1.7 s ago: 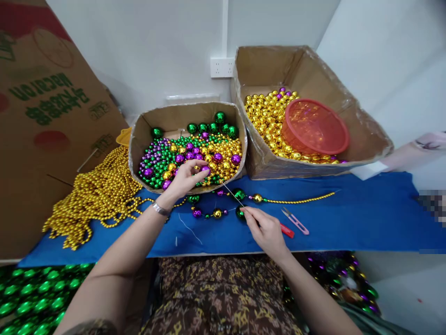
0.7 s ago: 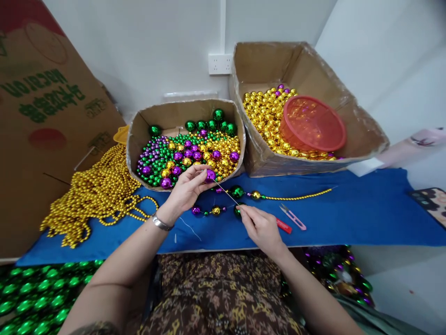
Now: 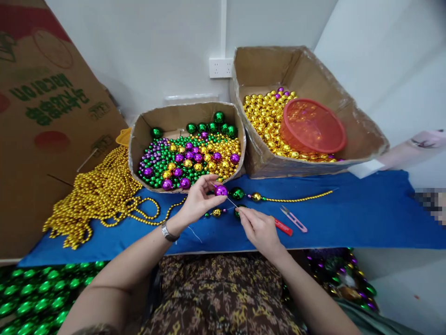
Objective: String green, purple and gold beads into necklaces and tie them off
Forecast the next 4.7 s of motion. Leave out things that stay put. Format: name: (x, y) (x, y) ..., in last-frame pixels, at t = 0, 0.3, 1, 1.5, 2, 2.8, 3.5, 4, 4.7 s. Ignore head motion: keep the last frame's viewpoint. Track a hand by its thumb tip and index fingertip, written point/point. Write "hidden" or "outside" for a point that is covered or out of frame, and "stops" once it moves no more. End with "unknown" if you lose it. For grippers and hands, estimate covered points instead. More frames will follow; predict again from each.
long beading needle: (230, 200) (235, 191) (229, 192) (228, 194) (229, 194) (229, 196) (225, 193) (226, 195) (231, 200)
large purple bead: (221, 192) (243, 199) (238, 202) (237, 202) (238, 203) stops
small green bead: hidden hidden (214, 173) (212, 176) (213, 178) (229, 195) stops
large gold bead: hidden hidden hidden hidden hidden hidden (207, 170) (209, 177) (221, 191)
left hand: (224, 195)/(219, 177) (215, 179)/(216, 177) (213, 172)/(215, 169) (210, 176)/(213, 172) (210, 177)/(212, 175) (191, 182)/(191, 177) (206, 168)/(206, 166) (205, 171)/(208, 170) (219, 189)/(219, 182)
right hand: (241, 213)/(235, 209) (249, 209)/(244, 212) (246, 211)/(240, 214) (244, 212)/(239, 215) (244, 212)/(241, 216) (245, 213)/(240, 214) (243, 214)/(238, 215) (243, 214)/(238, 216) (243, 213)/(240, 210)

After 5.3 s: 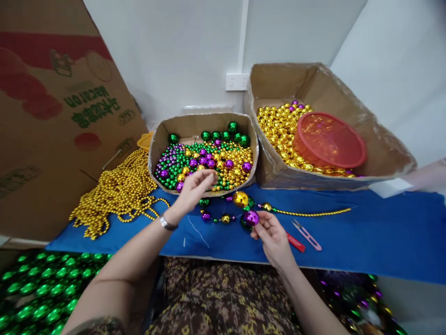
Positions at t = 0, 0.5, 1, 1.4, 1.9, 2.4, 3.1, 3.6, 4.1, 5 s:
long beading needle: (245, 207) (243, 204) (240, 205) (236, 205) (239, 208) (236, 225) (262, 213) (332, 189) (364, 206) (433, 207)
large purple bead: (252, 218) (251, 216) (248, 216) (247, 217) (251, 219) (245, 234) (253, 233) (258, 233) (227, 220) (227, 220)
small green bead: (247, 208) (245, 206) (242, 207) (239, 207) (242, 209) (240, 230) (255, 233) (265, 236) (236, 222) (236, 222)
large gold bead: (241, 199) (238, 199) (234, 199) (229, 199) (232, 201) (235, 224) (258, 238) (273, 235) (240, 221) (244, 230)
small purple bead: hidden hidden (189, 153) (217, 182) (222, 189) (229, 221) (263, 230) (282, 234) (254, 227) (254, 227)
left hand: (212, 175)/(216, 172) (175, 160)/(178, 157) (188, 153)/(188, 151) (215, 180)/(216, 177) (220, 188)/(221, 182) (230, 217)/(230, 214) (265, 202)/(267, 199) (256, 240)/(259, 224) (213, 223)/(220, 212) (239, 233)/(245, 220)
right hand: (255, 221)/(256, 214) (256, 220)/(256, 214) (253, 220)/(253, 215) (254, 221)/(254, 214) (259, 222)/(257, 215) (253, 240)/(249, 230) (265, 227)/(257, 224) (315, 216)/(306, 216) (352, 214)/(342, 217) (390, 207)/(381, 213)

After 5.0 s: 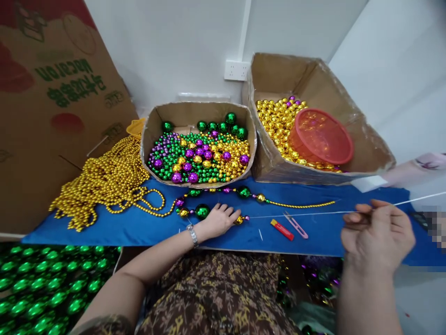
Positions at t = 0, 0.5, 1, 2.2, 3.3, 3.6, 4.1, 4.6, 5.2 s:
long beading needle: (415, 199) (304, 184) hidden (249, 183) (252, 186) (250, 186) (245, 186) (248, 186) (253, 191)
green, purple and gold necklace strand: (194, 194) (204, 187) stops
extra-large green bead: hidden (204, 123) (209, 124) (245, 162) (258, 191) (255, 191) (252, 192) (254, 194) (253, 210)
small gold bead: hidden hidden hidden hidden hidden hidden (233, 165) (239, 174) hidden
left hand: (234, 223)/(240, 211) (227, 140)/(227, 138) (214, 125)/(206, 121) (240, 161)/(240, 155) (215, 170)/(216, 171) (221, 167)/(222, 169) (234, 164)/(234, 162) (241, 177)/(241, 172) (250, 188)/(251, 190)
right hand: (378, 199)/(368, 204) (294, 203)/(288, 204) unknown

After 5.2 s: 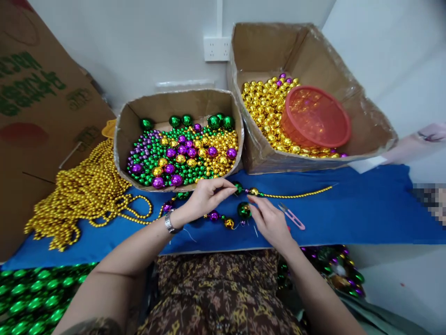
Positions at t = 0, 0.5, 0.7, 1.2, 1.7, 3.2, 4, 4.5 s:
long beading needle: (241, 191) (234, 185) (235, 185) (235, 186) (235, 189) (229, 195) (237, 193) (230, 188)
green, purple and gold necklace strand: (182, 196) (181, 207) stops
large purple bead: (212, 152) (213, 151) (213, 153) (215, 167) (215, 169) (215, 183) (222, 178) (237, 194)
left hand: (236, 190)/(237, 192) (212, 152)/(215, 146) (212, 156)/(220, 146) (220, 174)/(224, 158) (212, 173)/(223, 161) (221, 192)/(217, 173) (227, 183)/(224, 171) (228, 194)/(228, 176)
right hand: (251, 206)/(246, 198) (247, 203)/(240, 199) (248, 201)/(241, 198) (248, 203)/(241, 197) (249, 205)/(243, 199) (245, 207)/(237, 206) (252, 204)/(242, 204) (250, 206)/(242, 204)

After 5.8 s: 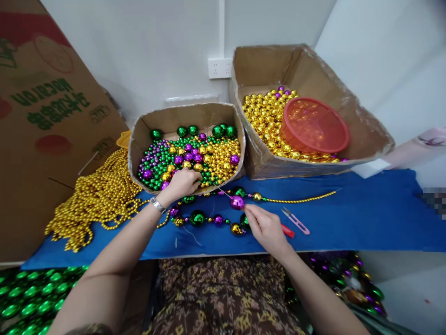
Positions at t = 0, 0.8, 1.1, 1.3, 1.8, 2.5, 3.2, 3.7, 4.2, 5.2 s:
long beading needle: (227, 195) (228, 192) (229, 192) (232, 192) (243, 188) (235, 193) (234, 195) (234, 196) (234, 196) (239, 193)
large purple bead: (237, 202) (237, 200) (237, 200) (239, 199) (249, 195) (243, 200) (240, 199) (241, 202) (239, 202) (248, 203)
small green bead: hidden (210, 179) (212, 179) (225, 185) (241, 186) (233, 192) (229, 192) (230, 194) (230, 193) (241, 194)
large gold bead: hidden hidden hidden hidden (226, 169) (216, 181) (218, 185) (216, 183) (221, 187) (233, 187)
left hand: (200, 181)/(202, 182) (209, 176)/(214, 175) (212, 178)/(216, 177) (218, 173)/(221, 173) (229, 173)/(230, 165) (220, 189)/(222, 175) (223, 191)/(224, 178) (222, 189)/(218, 178) (225, 189)/(223, 180) (156, 161)/(156, 159)
right hand: (247, 211)/(240, 209) (247, 210)/(241, 207) (247, 209)/(241, 207) (250, 208)/(243, 206) (257, 206)/(251, 204) (255, 208)/(249, 205) (254, 209)/(246, 203) (252, 210)/(247, 206) (248, 208)/(243, 205) (253, 205)/(253, 197)

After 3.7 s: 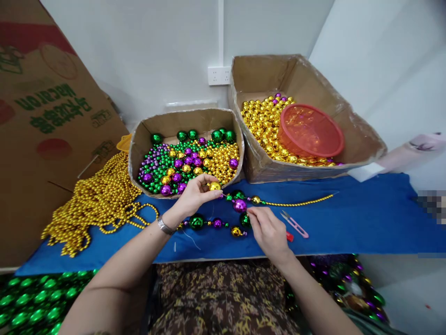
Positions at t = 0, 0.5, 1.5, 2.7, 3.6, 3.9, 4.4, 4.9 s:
long beading needle: (233, 200) (232, 200) (238, 196) (233, 198) (232, 196) (230, 193) (228, 192) (277, 179)
green, purple and gold necklace strand: (188, 220) (188, 220) (188, 220) (188, 220) (188, 220) (200, 219) (197, 221) (187, 207)
large purple bead: (240, 206) (237, 205) (247, 206) (246, 208) (239, 203) (227, 218) (228, 214) (254, 222)
small green bead: (229, 197) (229, 196) (240, 198) (236, 200) (233, 197) (227, 213) hidden hidden
large gold bead: (215, 187) (220, 190) (231, 191) (226, 193) (226, 192) (226, 208) (230, 207) (264, 220)
small purple bead: hidden hidden hidden (209, 181) (220, 188) (224, 198) hidden hidden
left hand: (221, 193)/(217, 182) (224, 192)/(222, 183) (156, 165)/(155, 163) (207, 180)/(211, 174) (219, 184)/(216, 183) (223, 189)/(220, 190) (221, 178)/(220, 177) (203, 227)/(211, 219)
right hand: (251, 213)/(245, 210) (246, 212)/(242, 209) (252, 209)/(251, 201) (253, 212)/(252, 202) (246, 207)/(242, 199) (244, 203)/(236, 195) (235, 201)/(228, 201) (272, 199)/(267, 197)

